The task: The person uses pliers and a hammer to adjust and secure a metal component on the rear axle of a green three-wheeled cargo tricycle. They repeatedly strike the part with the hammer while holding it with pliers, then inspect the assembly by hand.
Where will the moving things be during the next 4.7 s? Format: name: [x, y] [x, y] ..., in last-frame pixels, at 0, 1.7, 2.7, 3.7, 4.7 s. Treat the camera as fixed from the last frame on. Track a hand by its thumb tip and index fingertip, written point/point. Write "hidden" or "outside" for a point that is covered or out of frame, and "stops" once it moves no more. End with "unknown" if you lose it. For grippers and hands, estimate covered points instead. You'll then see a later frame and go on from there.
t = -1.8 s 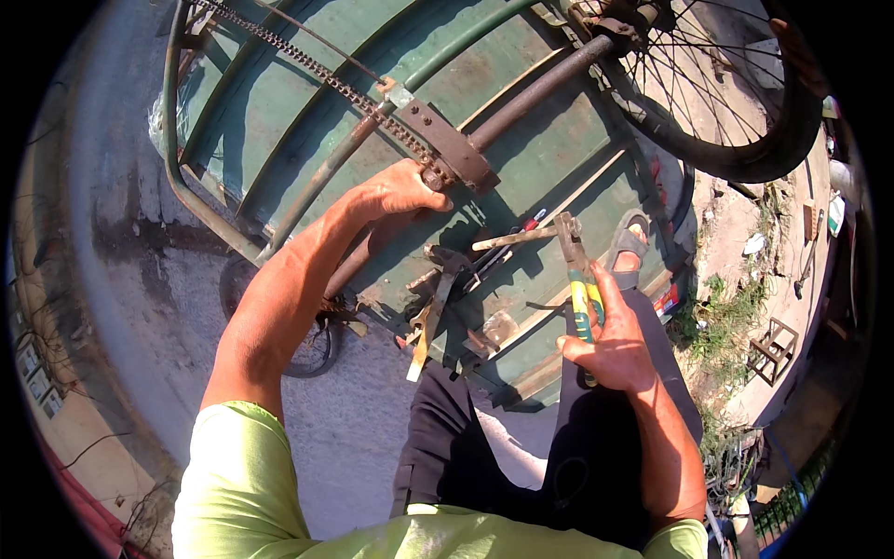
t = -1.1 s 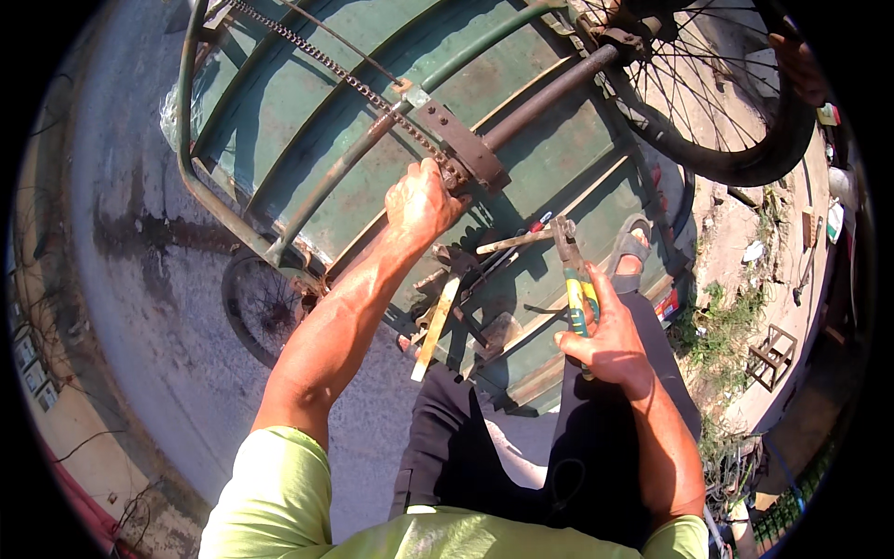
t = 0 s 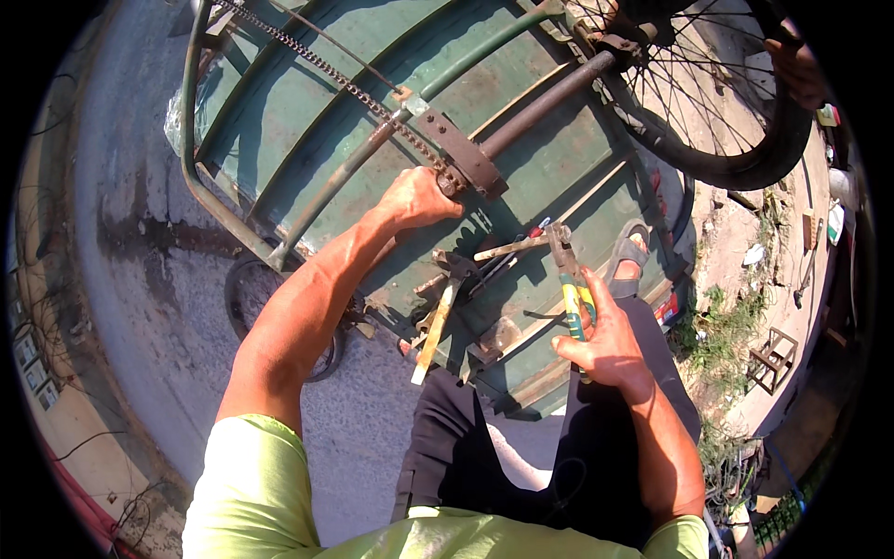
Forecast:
left hand: [454, 213]/[434, 200] [459, 211]/[436, 195] [459, 213]/[459, 204] [456, 211]/[434, 191] [471, 213]/[432, 188]

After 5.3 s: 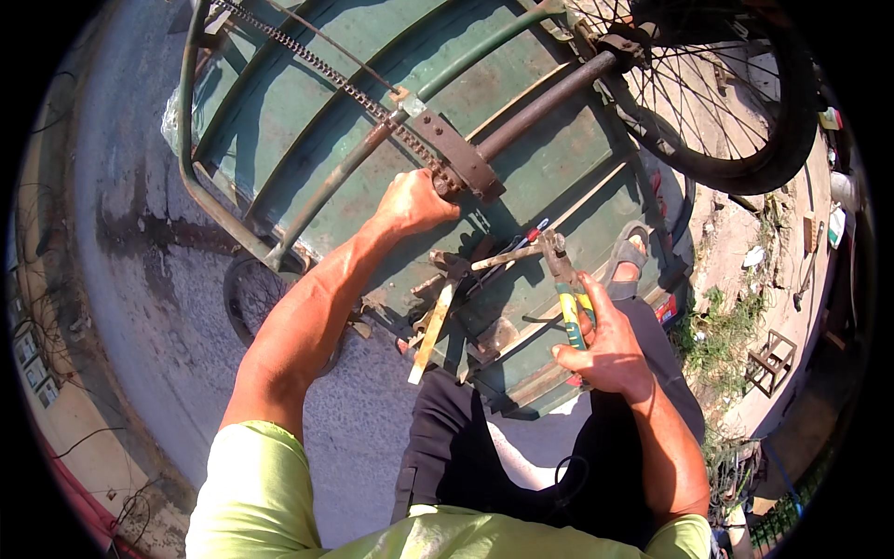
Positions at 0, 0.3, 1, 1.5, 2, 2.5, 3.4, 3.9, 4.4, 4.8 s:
left hand: [451, 214]/[433, 195] [450, 215]/[446, 209] [451, 212]/[430, 192] [449, 211]/[441, 197] [455, 211]/[443, 193] [451, 213]/[429, 191] [447, 216]/[449, 210] [456, 208]/[426, 184] [451, 209]/[435, 195] [452, 213]/[453, 206]

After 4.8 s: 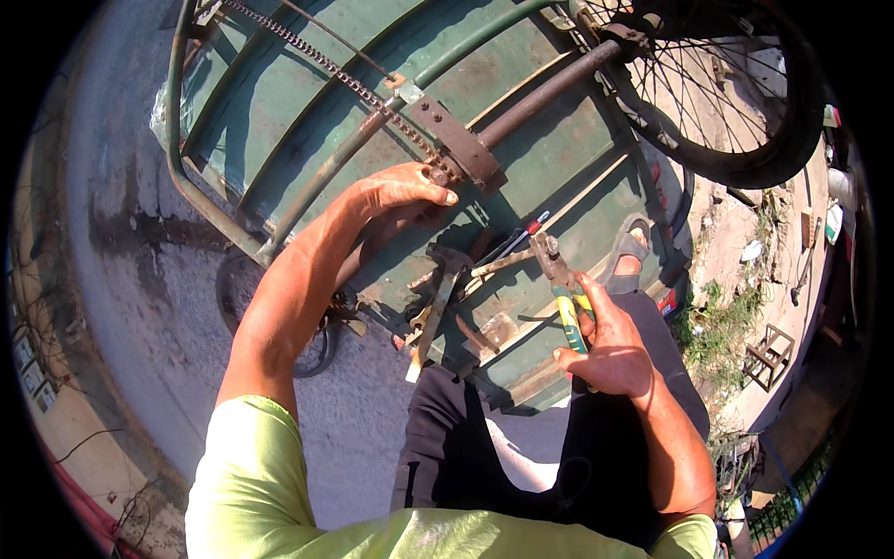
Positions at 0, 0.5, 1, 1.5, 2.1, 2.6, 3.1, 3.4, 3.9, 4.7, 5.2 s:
pliers with green and yellow handles: [563, 289] [555, 293] [552, 293] [550, 293] [545, 291] [555, 293] stops
left hand: [452, 205]/[453, 197] [455, 200]/[424, 176] [450, 202]/[431, 183] [457, 204]/[429, 181] [451, 205]/[429, 184] [451, 204]/[450, 186] [457, 204]/[433, 182] [455, 204]/[428, 179] [452, 206]/[442, 195] [449, 203]/[429, 180] [451, 206]/[444, 197]

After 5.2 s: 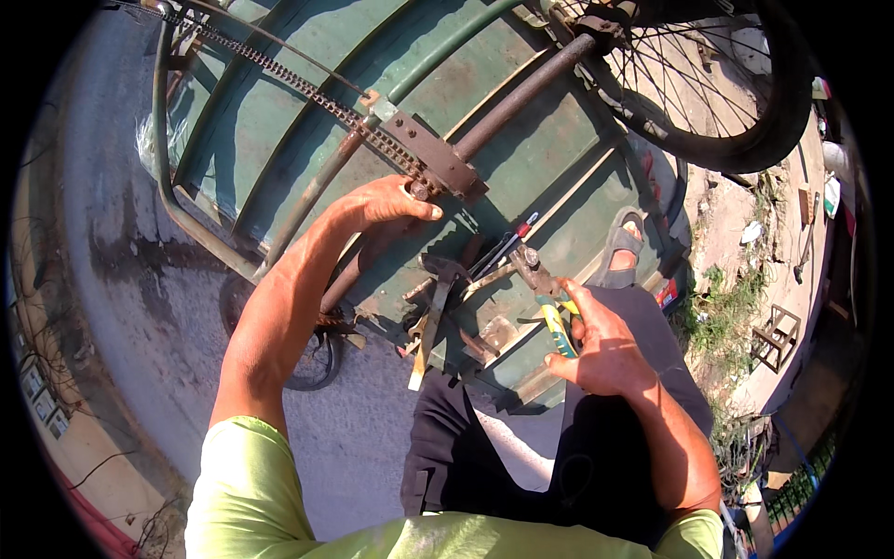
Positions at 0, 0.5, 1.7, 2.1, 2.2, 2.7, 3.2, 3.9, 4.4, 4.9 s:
left hand: [437, 216]/[431, 207] [436, 212]/[412, 190] [440, 215]/[412, 191] [435, 214]/[412, 194] [436, 215]/[413, 198] [434, 217]/[436, 212] [445, 214]/[413, 191] [434, 210]/[434, 204] [442, 212]/[415, 191] [437, 212]/[431, 196]

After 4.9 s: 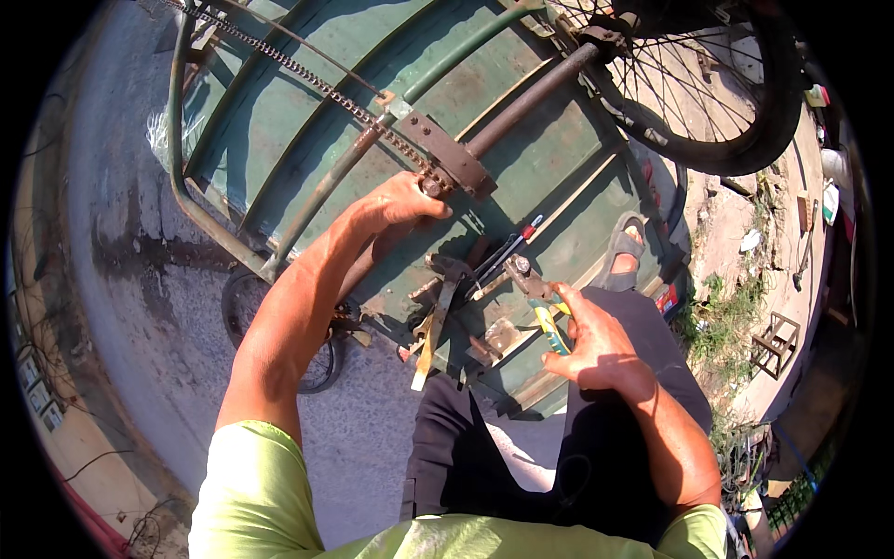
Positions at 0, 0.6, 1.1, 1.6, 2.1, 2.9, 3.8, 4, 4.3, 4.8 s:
left hand: [443, 213]/[438, 198] [449, 216]/[422, 191] [442, 214]/[426, 203] [443, 211]/[441, 207] [445, 213]/[419, 193] [449, 216]/[418, 188] [449, 215]/[426, 194] [447, 217]/[421, 195] [440, 215]/[419, 201] [438, 213]/[438, 211]

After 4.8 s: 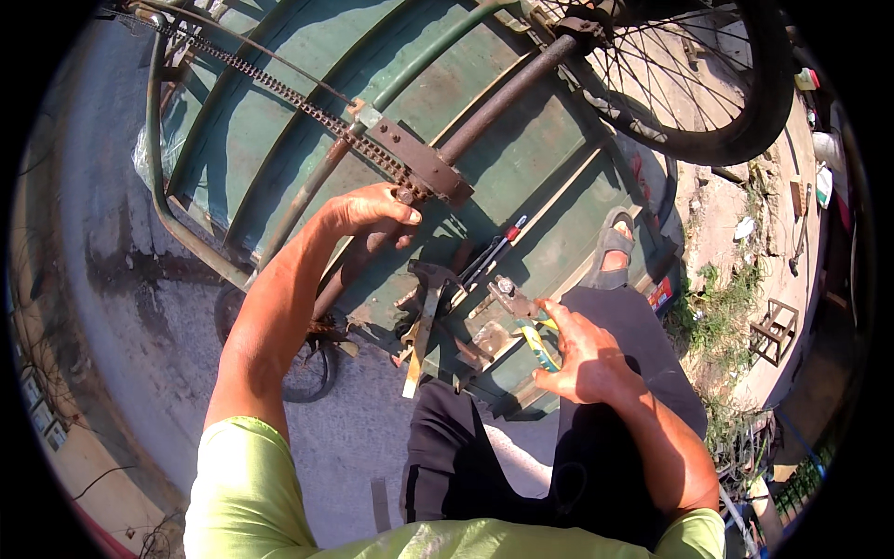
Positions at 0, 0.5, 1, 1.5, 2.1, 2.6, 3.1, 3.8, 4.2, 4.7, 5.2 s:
pliers with green and yellow handles: [529, 319] [526, 313] [528, 316] [529, 315] [526, 319] [526, 321] [526, 322] [527, 323] [522, 329] [518, 330] [516, 332]
left hand: [419, 222]/[420, 218] [432, 222]/[398, 198] [426, 220]/[425, 213] [429, 223]/[406, 204] [429, 222]/[398, 196] [423, 223]/[418, 213] [433, 225]/[402, 192] [426, 221]/[405, 186] [412, 213]/[410, 201] [419, 222]/[397, 188] [421, 221]/[400, 203]
right hand: [542, 373]/[546, 303] [540, 368]/[545, 297] [542, 372]/[545, 301] [541, 369]/[546, 299] [539, 373]/[543, 302] [539, 375]/[543, 303] [540, 374]/[541, 305] [540, 373]/[543, 305] [538, 378]/[538, 310] [536, 380]/[534, 313] [534, 382]/[532, 316]

